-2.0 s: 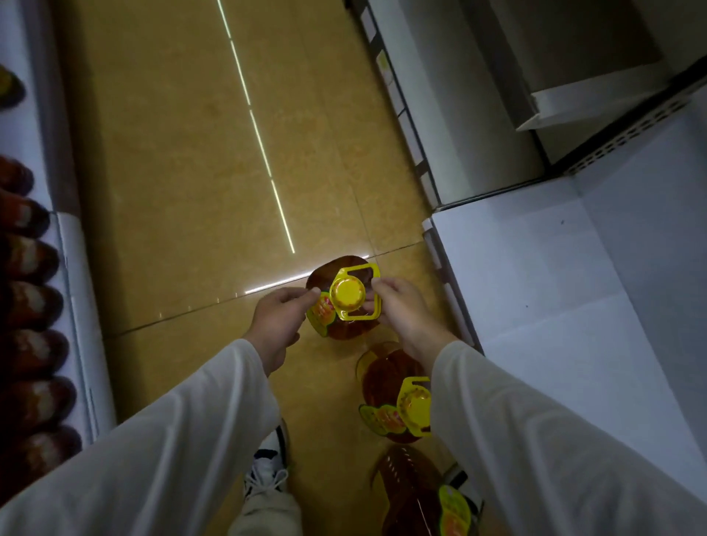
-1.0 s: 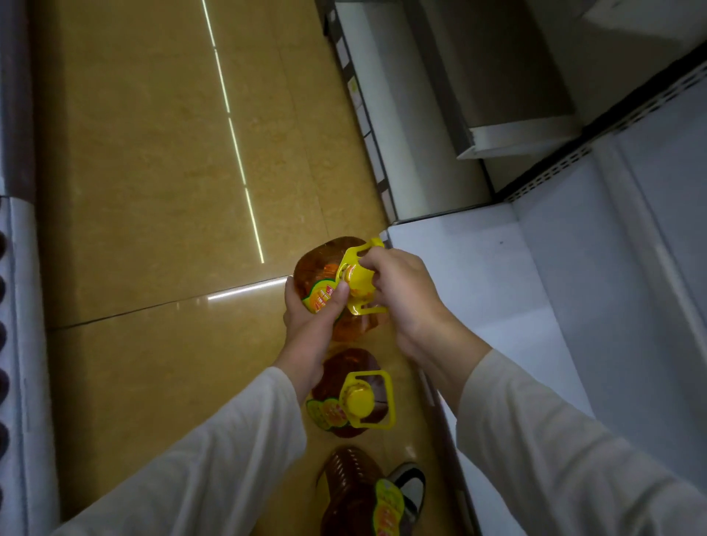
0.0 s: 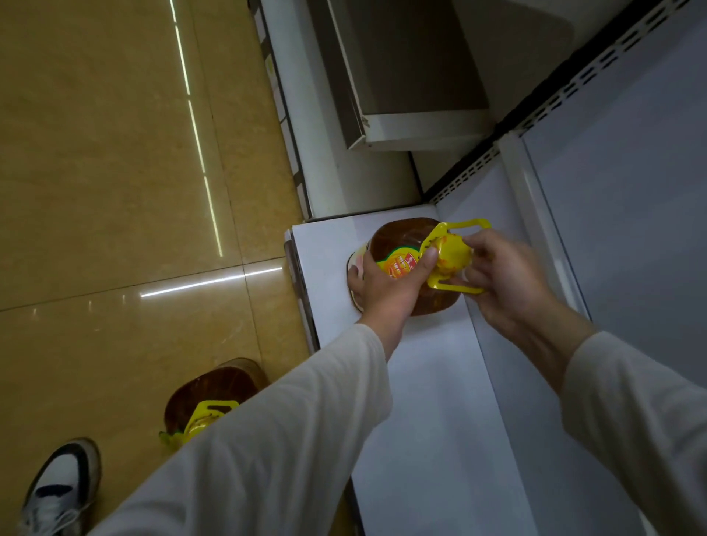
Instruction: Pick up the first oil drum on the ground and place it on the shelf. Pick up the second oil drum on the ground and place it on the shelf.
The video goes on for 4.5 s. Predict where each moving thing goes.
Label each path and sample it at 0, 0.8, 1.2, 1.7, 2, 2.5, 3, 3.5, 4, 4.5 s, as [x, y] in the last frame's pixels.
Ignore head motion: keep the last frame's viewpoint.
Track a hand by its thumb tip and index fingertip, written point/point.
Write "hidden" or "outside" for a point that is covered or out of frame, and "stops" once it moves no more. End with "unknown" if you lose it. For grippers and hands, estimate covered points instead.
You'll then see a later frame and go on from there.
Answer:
oil jug with yellow cap and handle: [210, 403] [210, 403] [210, 403] [210, 403] [210, 403] [228, 423] [339, 427] [457, 432] [476, 435] [473, 436]
left hand: [439, 245]/[372, 243] [451, 246]/[395, 235] [389, 265]/[343, 246] [211, 351]/[198, 343] [166, 405]/[168, 416] [193, 421]/[165, 406] [358, 467]/[298, 394] [532, 485]/[428, 404] [560, 490]/[453, 411] [557, 503]/[451, 427]
right hand: [461, 240]/[476, 246] [451, 226]/[443, 225] [462, 269]/[454, 263] [244, 405]/[258, 400] [201, 419]/[205, 442] [208, 432]/[206, 452] [383, 451]/[384, 467] [530, 461]/[516, 462] [563, 463]/[541, 460] [559, 456]/[543, 466]

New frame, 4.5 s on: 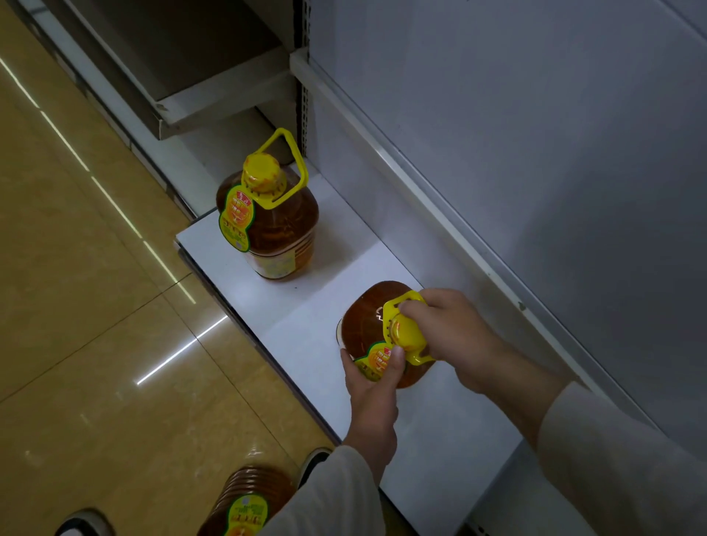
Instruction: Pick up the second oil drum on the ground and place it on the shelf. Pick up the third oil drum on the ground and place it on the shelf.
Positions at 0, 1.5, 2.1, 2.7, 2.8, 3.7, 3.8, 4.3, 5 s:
oil jug with yellow cap and handle: [247, 505] [247, 505] [247, 505] outside outside [330, 529] [355, 522] [455, 474] [482, 438]
left hand: [408, 341]/[353, 333] [392, 321]/[353, 334] [315, 364]/[295, 352] [141, 514]/[144, 506] [126, 524]/[131, 518] outside/[260, 522] outside/[301, 527] [483, 525]/[422, 473] [518, 479]/[454, 445]
right hand: [399, 305]/[410, 322] [398, 292]/[403, 302] [398, 350]/[420, 335] outside outside outside outside [518, 520]/outside [545, 461]/[570, 486]

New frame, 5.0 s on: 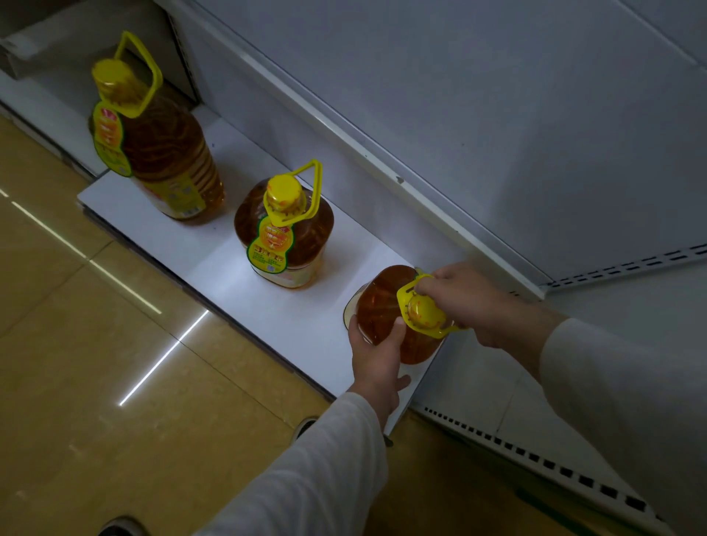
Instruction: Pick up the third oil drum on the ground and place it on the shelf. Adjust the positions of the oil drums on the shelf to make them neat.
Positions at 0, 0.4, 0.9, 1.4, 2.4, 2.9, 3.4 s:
oil jug with yellow cap and handle: [397, 314] [388, 319] [383, 325] stops
left hand: [404, 314]/[361, 312] [392, 318]/[352, 315] [254, 234]/[232, 259] [264, 210]/[238, 222] [210, 190]/[189, 203] [62, 118]/[50, 128] [109, 97]/[112, 101]
right hand: [415, 285]/[429, 292] [414, 281]/[432, 294] [334, 191]/[342, 201] [293, 178]/[298, 194] [325, 174]/[319, 180] [139, 70]/[157, 95] [111, 94]/[179, 116]

